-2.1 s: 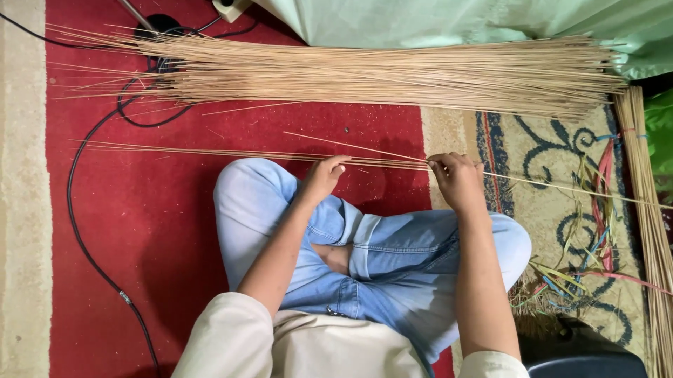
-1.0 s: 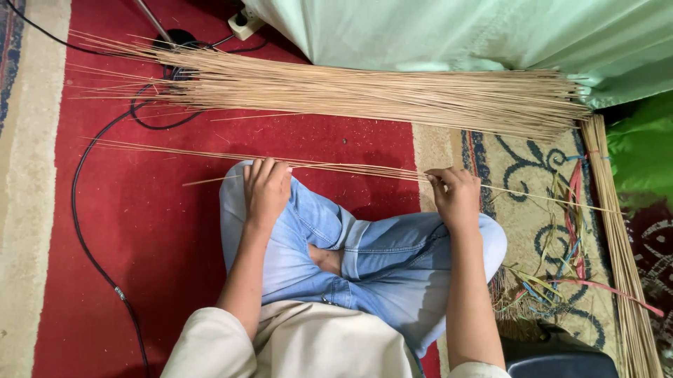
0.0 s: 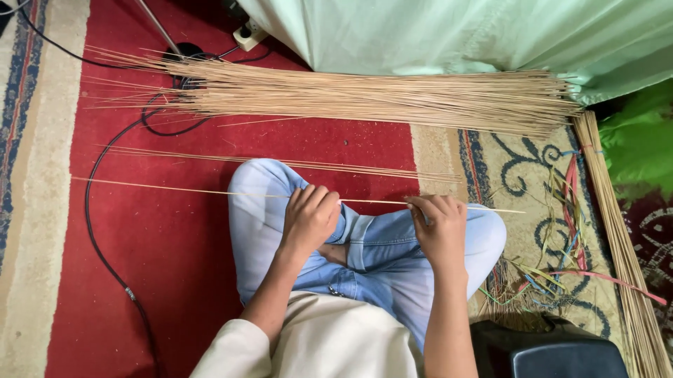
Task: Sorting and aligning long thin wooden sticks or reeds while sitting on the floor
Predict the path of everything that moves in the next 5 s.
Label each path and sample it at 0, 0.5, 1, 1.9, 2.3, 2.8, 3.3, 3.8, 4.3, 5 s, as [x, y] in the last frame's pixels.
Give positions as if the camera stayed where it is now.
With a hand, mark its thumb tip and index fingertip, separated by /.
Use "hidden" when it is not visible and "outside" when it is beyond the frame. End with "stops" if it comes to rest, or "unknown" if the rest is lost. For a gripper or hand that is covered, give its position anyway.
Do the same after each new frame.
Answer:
long thin wooden stick: [299, 196] [303, 199] [309, 205] [294, 205] [292, 201] [291, 202] [293, 202] [287, 209] [289, 218] [277, 212]
left hand: [337, 198]/[336, 202] [313, 196]/[310, 200] [335, 203]/[332, 206] [331, 204]/[329, 208] [341, 202]/[339, 206] [351, 206]/[347, 214] [348, 207]/[350, 212] [344, 210]/[344, 221] [332, 218]/[333, 219] [308, 214]/[303, 216]
right hand: [407, 204]/[405, 201] [424, 210]/[421, 207] [394, 211]/[396, 207] [396, 214]/[389, 213] [393, 211]/[392, 211] [383, 213]/[382, 213] [381, 211]/[387, 219] [367, 221]/[380, 220] [373, 224]/[382, 226] [402, 231]/[414, 235]

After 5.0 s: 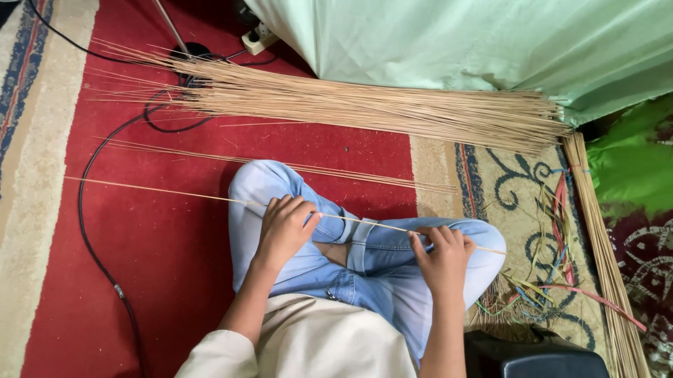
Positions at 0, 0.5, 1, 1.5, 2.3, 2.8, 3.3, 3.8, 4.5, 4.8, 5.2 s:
long thin wooden stick: [288, 208] [283, 211] [308, 214] [303, 216] [286, 204] [308, 214] [359, 225] [415, 225] [463, 235] [464, 240] [463, 242]
left hand: [319, 212]/[313, 214] [319, 209]/[312, 215] [335, 218]/[327, 221] [314, 215]/[301, 220] [321, 206]/[315, 211] [333, 212]/[323, 217] [352, 220]/[344, 225] [309, 205]/[303, 210] [327, 217]/[326, 222] [345, 223]/[343, 228] [366, 222]/[362, 231]
right hand: [408, 234]/[419, 239] [412, 230]/[414, 230] [392, 232]/[394, 233] [406, 231]/[406, 231] [434, 227]/[434, 224] [407, 234]/[405, 231] [398, 231]/[398, 231] [449, 234]/[447, 232] [433, 230]/[429, 230] [415, 234]/[413, 234] [410, 233]/[410, 234]

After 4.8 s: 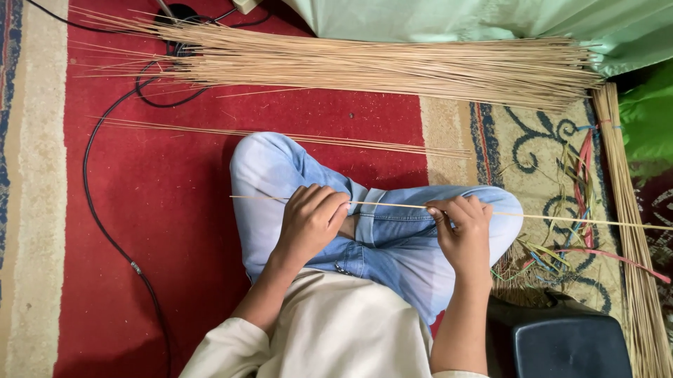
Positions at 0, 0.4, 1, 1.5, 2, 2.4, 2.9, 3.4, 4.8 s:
long thin wooden stick: [482, 212] [480, 214] [499, 215] [499, 216] [530, 171] [528, 158] [516, 155] [506, 191] [395, 192]
left hand: [351, 199]/[349, 204] [374, 196]/[370, 206] [346, 187]/[342, 198] [340, 182]/[335, 194] [311, 146]/[314, 149] [348, 156]/[354, 150] [336, 154]/[333, 153] [340, 173]/[338, 175] [301, 179]/[297, 186]
right hand: [428, 206]/[425, 206] [422, 205]/[422, 207] [445, 204]/[442, 207] [452, 206]/[449, 206] [441, 156]/[445, 158] [416, 156]/[419, 154] [413, 158]/[414, 157] [425, 185]/[425, 181] [439, 200]/[440, 197]

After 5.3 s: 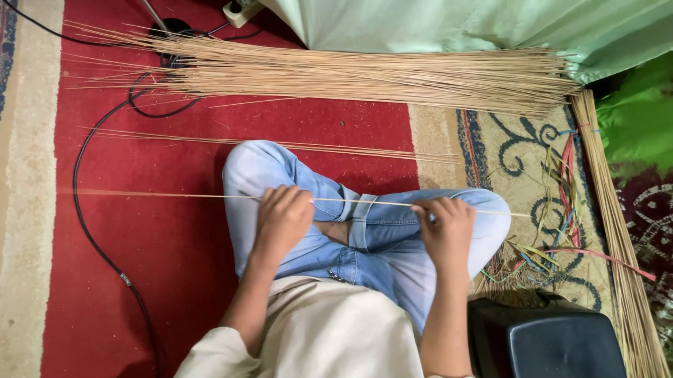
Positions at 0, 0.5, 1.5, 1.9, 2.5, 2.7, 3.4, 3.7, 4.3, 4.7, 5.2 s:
long thin wooden stick: [294, 198] [275, 202] [369, 192] [325, 187] [325, 190] [325, 190] [394, 188] [336, 186] [292, 191] [291, 189] [303, 194]
left hand: [308, 197]/[309, 203] [332, 203]/[327, 211] [296, 184]/[293, 189] [299, 184]/[299, 190] [311, 187]/[310, 190] [304, 186]/[304, 192] [298, 179]/[294, 185] [303, 181]/[302, 187] [312, 188]/[311, 192] [306, 184]/[303, 190] [317, 193]/[315, 197]
right hand: [412, 205]/[413, 205] [396, 209]/[398, 207] [430, 200]/[428, 201] [425, 198]/[426, 200] [422, 199]/[421, 200] [426, 199]/[424, 201] [433, 195]/[432, 196] [426, 199]/[423, 198] [417, 201]/[419, 199] [425, 201]/[424, 198] [414, 201]/[413, 200]

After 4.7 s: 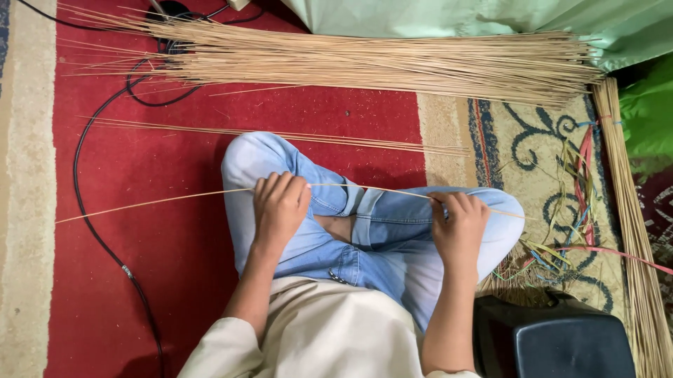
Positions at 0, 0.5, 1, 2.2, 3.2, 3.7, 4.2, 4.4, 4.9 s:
long thin wooden stick: [292, 186] [304, 192] [298, 187] [389, 194] [260, 195] [264, 189] [389, 206] [419, 198] [394, 201]
left hand: [307, 181]/[305, 187] [319, 191]/[317, 195] [293, 186]/[292, 188] [296, 186]/[292, 193] [333, 195]/[325, 206] [295, 184]/[291, 189] [340, 204]/[333, 209] [299, 186]/[290, 194] [319, 194]/[312, 198]
right hand: [431, 200]/[430, 198] [419, 201]/[419, 200] [443, 203]/[443, 202] [441, 202]/[443, 201] [404, 205]/[401, 203] [444, 205]/[441, 204] [396, 207]/[394, 207] [440, 200]/[439, 199] [421, 202]/[420, 202]

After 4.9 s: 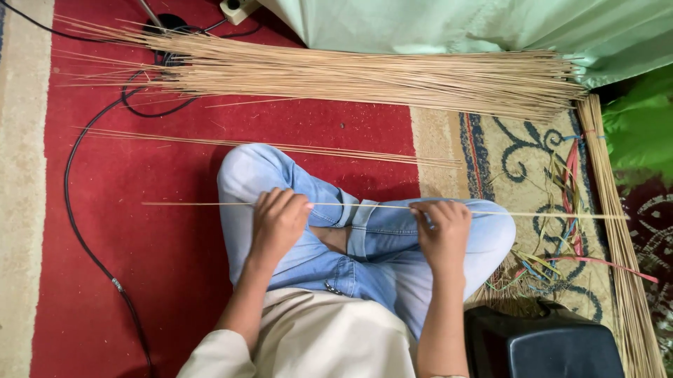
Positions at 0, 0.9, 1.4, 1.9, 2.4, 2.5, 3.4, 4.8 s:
long thin wooden stick: [386, 207] [356, 205] [358, 198] [312, 196] [307, 198] [291, 192] [398, 194] [283, 142]
left hand: [313, 201]/[306, 205] [316, 203]/[309, 207] [294, 196]/[287, 201] [315, 194]/[306, 202] [329, 197]/[320, 203] [311, 190]/[303, 196] [318, 189]/[310, 196] [334, 147]/[332, 148]
right hand: [412, 208]/[411, 208] [397, 209]/[396, 208] [436, 205]/[433, 205] [419, 203]/[414, 201] [401, 197]/[392, 198] [424, 199]/[417, 198] [425, 196]/[420, 195] [415, 159]/[414, 157]

